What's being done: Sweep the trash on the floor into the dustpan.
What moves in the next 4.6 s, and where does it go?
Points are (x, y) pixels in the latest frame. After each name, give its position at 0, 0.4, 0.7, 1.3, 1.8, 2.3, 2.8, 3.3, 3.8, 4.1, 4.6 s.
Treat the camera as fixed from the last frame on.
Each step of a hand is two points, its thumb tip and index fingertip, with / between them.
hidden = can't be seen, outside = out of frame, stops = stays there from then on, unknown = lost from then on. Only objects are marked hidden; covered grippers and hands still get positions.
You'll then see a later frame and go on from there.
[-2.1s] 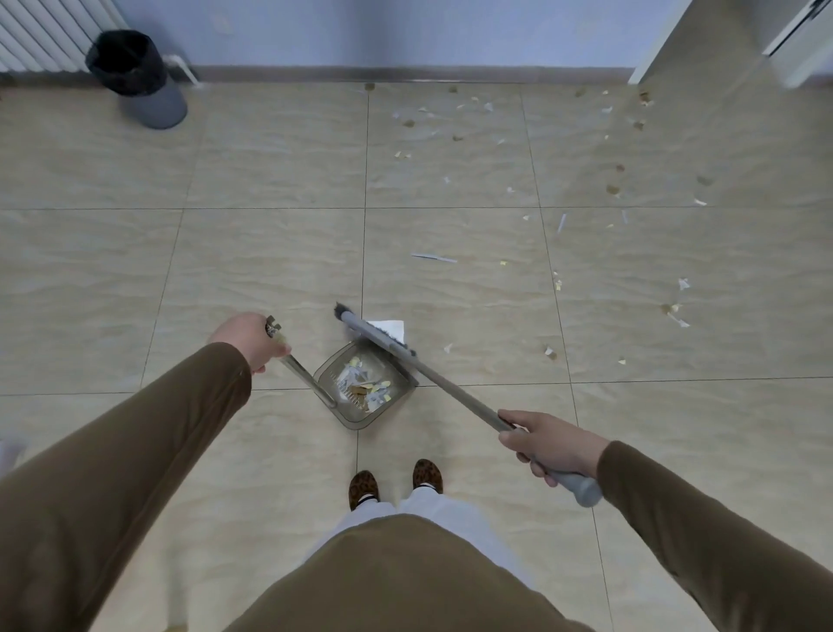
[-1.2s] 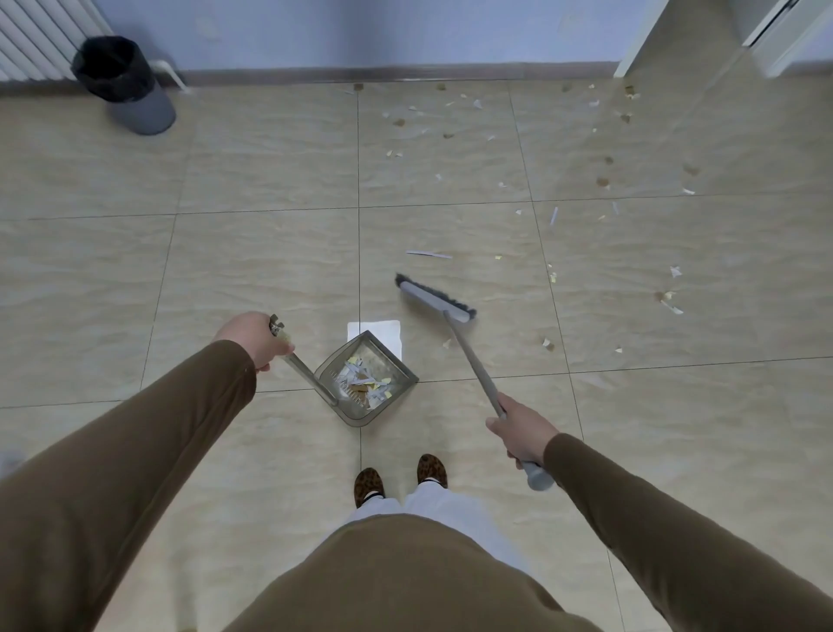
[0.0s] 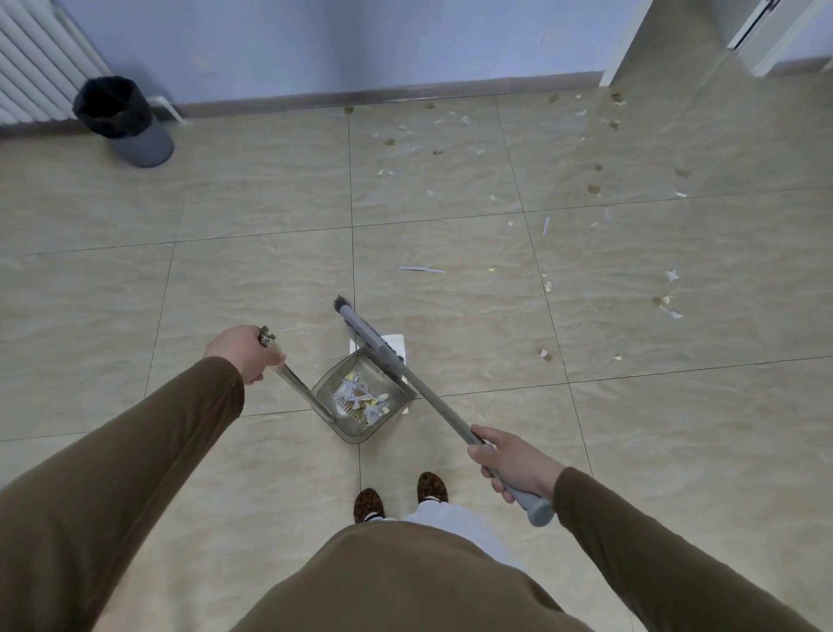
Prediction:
gray long-handled broom: (419, 386) (462, 293) (467, 236) (448, 235) (464, 214) (474, 209) (477, 130) (463, 80) (454, 87) (455, 56) (451, 57)
translucent long-handled dustpan: (359, 396) (376, 341) (374, 289) (386, 242) (400, 236) (408, 223) (405, 162) (387, 98) (393, 83) (398, 77) (402, 72)
pile of paper scraps and peels: (361, 401) (377, 346) (376, 292) (389, 245) (401, 240) (410, 225) (406, 164) (388, 102) (394, 86) (399, 79) (406, 73)
left hand: (280, 357)/(268, 355) (295, 302)/(284, 304) (302, 252)/(292, 254) (329, 209)/(319, 211) (336, 208)/(323, 209) (344, 188)/(332, 190) (343, 130)/(331, 133) (343, 68)/(335, 70) (356, 50)/(346, 54) (354, 46)/(345, 44) (353, 43)/(343, 45)
right hand: (473, 449)/(470, 425) (490, 340)/(488, 333) (477, 274)/(481, 273) (468, 263)/(470, 266) (499, 253)/(491, 251) (530, 234)/(522, 232) (512, 161)/(510, 158) (480, 108)/(481, 113) (466, 100)/(469, 109) (499, 59)/(494, 66) (490, 63)/(485, 75)

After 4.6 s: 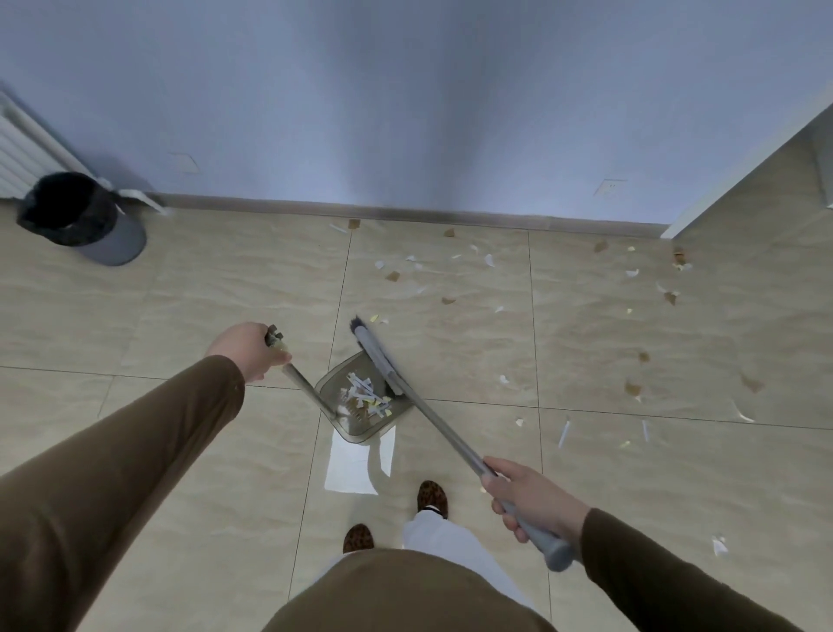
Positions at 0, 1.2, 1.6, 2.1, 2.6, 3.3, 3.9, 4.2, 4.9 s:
gray long-handled broom: (432, 416) (393, 305) (381, 316) (371, 215) (346, 166) (415, 201) (395, 237) (399, 268) (393, 299)
translucent long-handled dustpan: (359, 396) (320, 317) (317, 315) (324, 285) (350, 232) (352, 245) (348, 268) (344, 278) (337, 300)
pile of paper scraps and peels: (364, 397) (321, 320) (321, 315) (326, 287) (353, 232) (353, 246) (350, 270) (345, 278) (338, 301)
left hand: (286, 355)/(271, 355) (253, 278)/(238, 281) (254, 277)/(240, 280) (254, 259)/(243, 262) (274, 235)/(265, 241) (281, 240)/(269, 243) (283, 250)/(272, 254) (281, 254)/(268, 258) (277, 266)/(264, 268)
right hand: (486, 476)/(481, 456) (446, 348)/(438, 339) (421, 342)/(420, 341) (427, 263)/(423, 247) (398, 188)/(393, 187) (487, 220)/(475, 216) (434, 268)/(430, 262) (466, 287)/(457, 282) (431, 325)/(429, 327)

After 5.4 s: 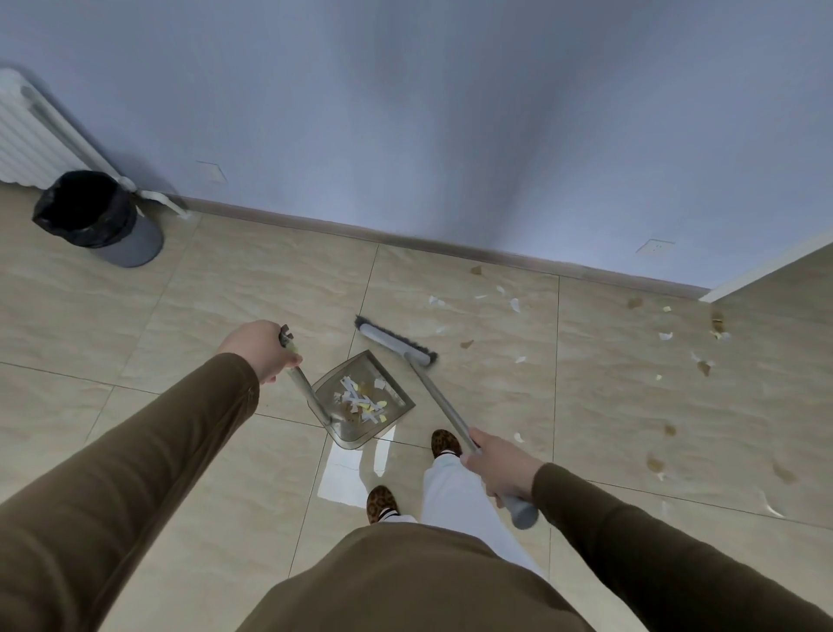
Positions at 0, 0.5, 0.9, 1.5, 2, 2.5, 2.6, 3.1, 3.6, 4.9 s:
gray long-handled broom: (431, 387) (450, 393) (520, 306) (536, 328) (588, 330) (533, 378) (533, 389) (544, 383) (566, 391) (600, 402)
translucent long-handled dustpan: (358, 399) (362, 399) (422, 372) (476, 363) (482, 372) (475, 376) (472, 380) (467, 383) (472, 380) (505, 403)
pile of paper scraps and peels: (361, 401) (364, 401) (426, 375) (479, 366) (485, 375) (479, 379) (475, 382) (469, 386) (474, 383) (508, 408)
left hand: (297, 357)/(280, 357) (300, 354)/(285, 357) (350, 328)/(336, 329) (400, 326)/(388, 327) (412, 333)/(400, 336) (414, 332)/(400, 334) (412, 333)/(398, 334) (408, 338)/(394, 339) (409, 338)/(396, 340) (434, 368)/(420, 370)
right hand: (467, 459)/(462, 449) (513, 452)/(505, 430) (558, 358)/(550, 342) (597, 373)/(581, 356) (649, 392)/(633, 375) (572, 431)/(559, 424) (583, 426)/(569, 420) (578, 438)/(565, 425) (634, 452)/(616, 430) (684, 487)/(662, 456)

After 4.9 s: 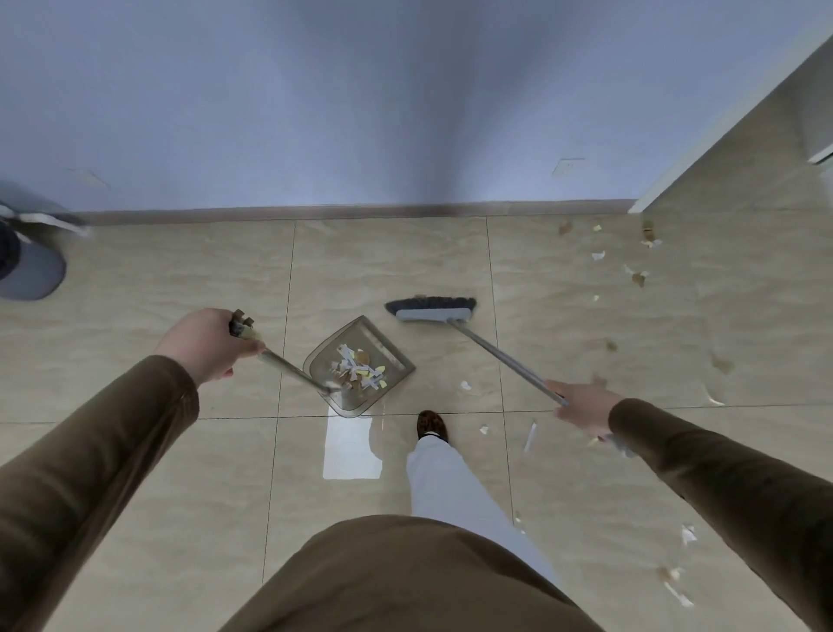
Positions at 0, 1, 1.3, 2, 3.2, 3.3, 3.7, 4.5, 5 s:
gray long-handled broom: (480, 341) (539, 504) (522, 530) (573, 576) outside outside outside outside outside
translucent long-handled dustpan: (355, 366) (373, 566) (406, 586) (432, 607) outside outside outside outside outside
pile of paper scraps and peels: (359, 370) (376, 569) (410, 589) (435, 611) outside outside outside outside outside
left hand: (264, 346)/(247, 352) (283, 524)/(267, 522) (325, 544)/(306, 540) (354, 562)/(336, 559) (359, 626)/(337, 627) outside outside outside outside
right hand: (560, 409)/(545, 382) (591, 604)/(584, 569) (555, 617)/(551, 576) outside/(594, 630) outside outside outside outside outside

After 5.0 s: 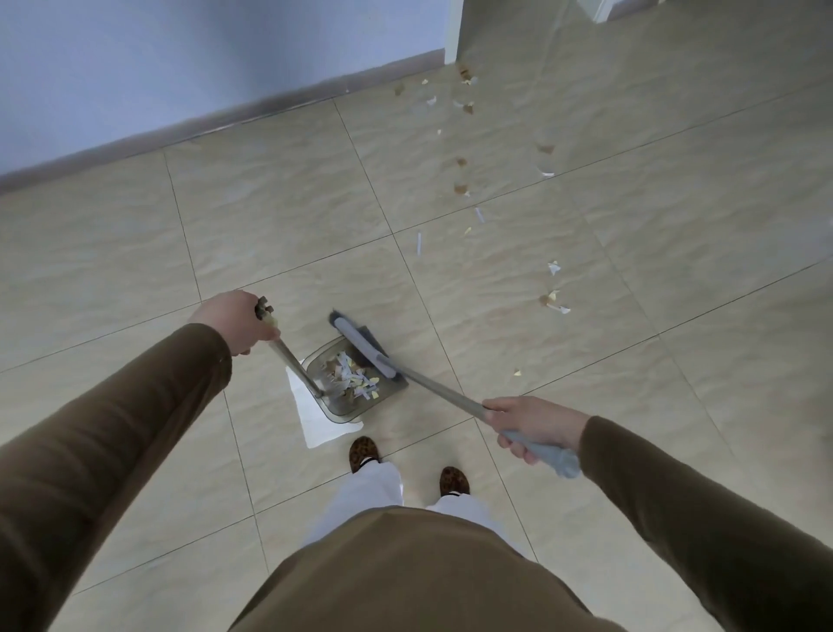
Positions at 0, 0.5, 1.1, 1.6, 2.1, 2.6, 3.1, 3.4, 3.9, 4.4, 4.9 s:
gray long-handled broom: (427, 383) (445, 388) (585, 407) (593, 456) (507, 557) (508, 562) (622, 466) (714, 400) (777, 292) (753, 235) (759, 270)
translucent long-handled dustpan: (349, 375) (370, 387) (417, 429) (434, 483) (420, 516) (418, 520) (513, 452) (607, 392) (670, 318) (683, 273) (711, 260)
pile of paper scraps and peels: (351, 378) (372, 389) (417, 432) (435, 487) (423, 516) (420, 520) (514, 455) (608, 395) (672, 321) (686, 275) (714, 263)
left hand: (275, 331)/(257, 328) (288, 347)/(269, 348) (324, 399)/(300, 402) (350, 441)/(333, 442) (349, 470)/(332, 471) (352, 467)/(335, 464) (449, 394)/(431, 392) (537, 341)/(527, 340) (610, 271)/(603, 270) (632, 239)/(624, 237) (661, 234)/(654, 235)
right hand: (485, 413)/(476, 410) (486, 427)/(477, 415) (631, 476)/(619, 457) (606, 516)/(601, 506) (569, 625)/(553, 600) (562, 625)/(550, 596) (674, 558)/(658, 517) (772, 480)/(752, 448) (820, 353)/(804, 336) (792, 287)/(775, 276) (819, 304)/(791, 306)

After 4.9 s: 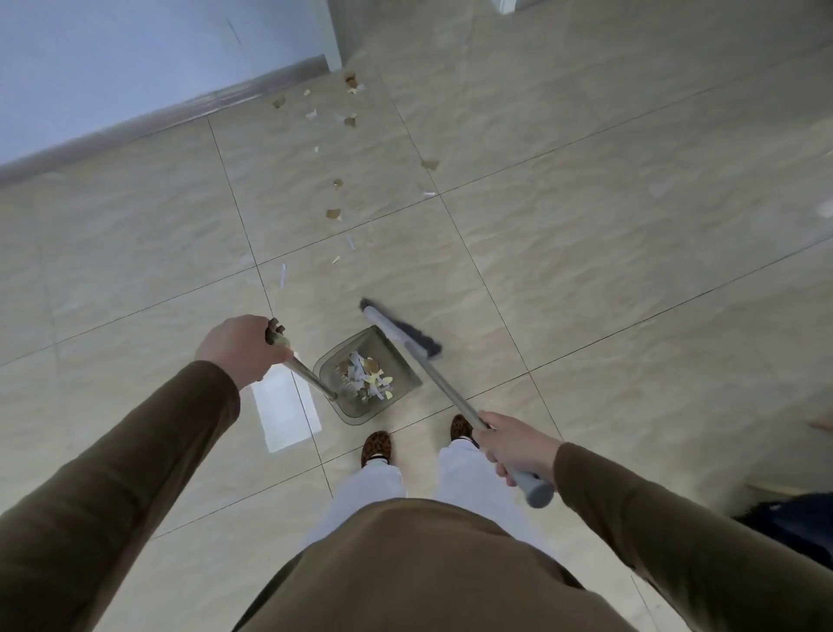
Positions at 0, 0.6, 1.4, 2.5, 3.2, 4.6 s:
gray long-handled broom: (437, 378) (452, 375) (350, 226) (327, 177) (382, 108) (365, 195)
translucent long-handled dustpan: (363, 374) (377, 374) (314, 319) (262, 264) (303, 210) (308, 218)
pile of paper scraps and peels: (367, 378) (380, 376) (320, 322) (263, 266) (306, 212) (314, 218)
left hand: (285, 352)/(269, 356) (284, 354)/(271, 360) (203, 339)/(190, 348) (160, 299)/(148, 306) (210, 226)/(202, 234) (231, 221)/(223, 229)
right hand: (479, 429)/(473, 421) (499, 415)/(489, 406) (403, 263)/(401, 260) (419, 119)/(393, 137) (463, 128)/(458, 131) (420, 198)/(412, 207)

